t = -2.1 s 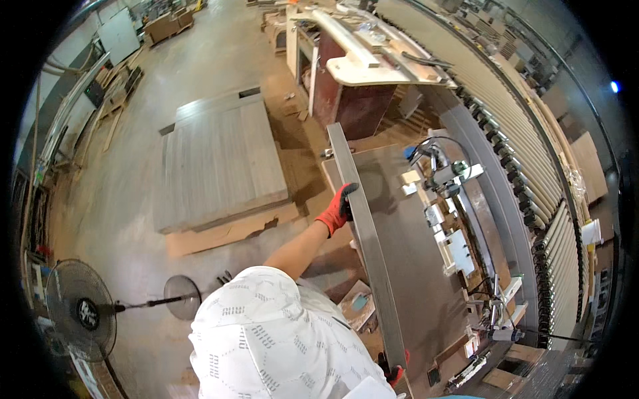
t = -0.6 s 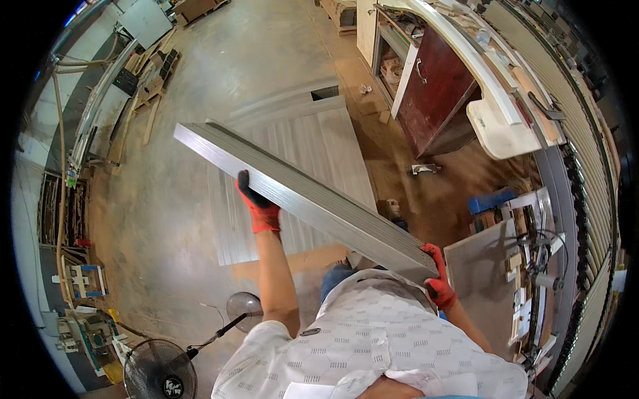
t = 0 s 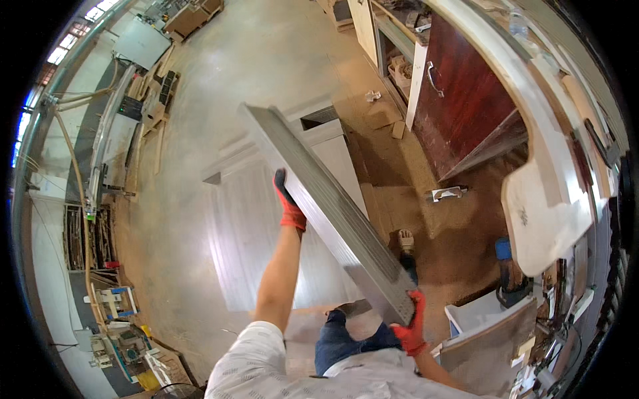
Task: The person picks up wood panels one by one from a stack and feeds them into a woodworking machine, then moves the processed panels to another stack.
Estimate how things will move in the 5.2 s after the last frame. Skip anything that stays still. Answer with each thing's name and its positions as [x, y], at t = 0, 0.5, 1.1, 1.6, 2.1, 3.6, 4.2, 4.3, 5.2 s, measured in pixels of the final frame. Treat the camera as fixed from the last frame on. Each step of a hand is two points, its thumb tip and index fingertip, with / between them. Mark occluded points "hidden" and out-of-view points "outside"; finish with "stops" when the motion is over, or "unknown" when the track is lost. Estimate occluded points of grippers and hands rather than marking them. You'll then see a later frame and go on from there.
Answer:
bundle of long grey wood panels: [332, 209] [338, 166] [340, 166] [339, 168] [339, 163] [335, 163] [339, 165] [339, 165] [340, 171]
left hand: [276, 171]/[293, 163] [312, 125]/[320, 124] [323, 126]/[330, 127] [325, 127]/[332, 127] [312, 138]/[329, 139] [318, 117]/[326, 118] [329, 129]/[333, 126] [335, 145]/[336, 137] [351, 233]/[352, 229]
right hand: [386, 328]/[410, 294] [357, 255]/[378, 239] [350, 251]/[369, 237] [352, 252]/[370, 239] [357, 153]/[356, 145] [331, 115]/[326, 119] [339, 126]/[337, 125] [343, 138]/[340, 137] [363, 217]/[363, 205]

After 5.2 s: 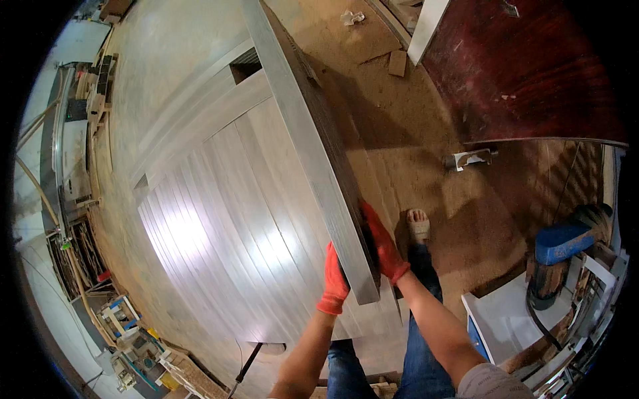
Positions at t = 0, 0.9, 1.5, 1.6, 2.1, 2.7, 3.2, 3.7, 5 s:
bundle of long grey wood panels: [315, 145] [312, 146] [310, 146] [310, 145] [312, 169] [312, 174] [315, 181] [330, 155] [369, 120]
left hand: [345, 254]/[346, 240] [364, 276]/[357, 264] [353, 273]/[353, 263] [354, 273]/[354, 263] [345, 276]/[347, 263] [336, 269]/[350, 260] [336, 266]/[343, 250] [321, 245]/[309, 232] [323, 251]/[305, 236]
right hand: [364, 233]/[363, 207] [382, 274]/[376, 246] [378, 271]/[375, 243] [376, 269]/[374, 244] [388, 261]/[381, 242] [383, 262]/[378, 244] [377, 265]/[377, 241] [394, 254]/[384, 239] [379, 263]/[392, 255]

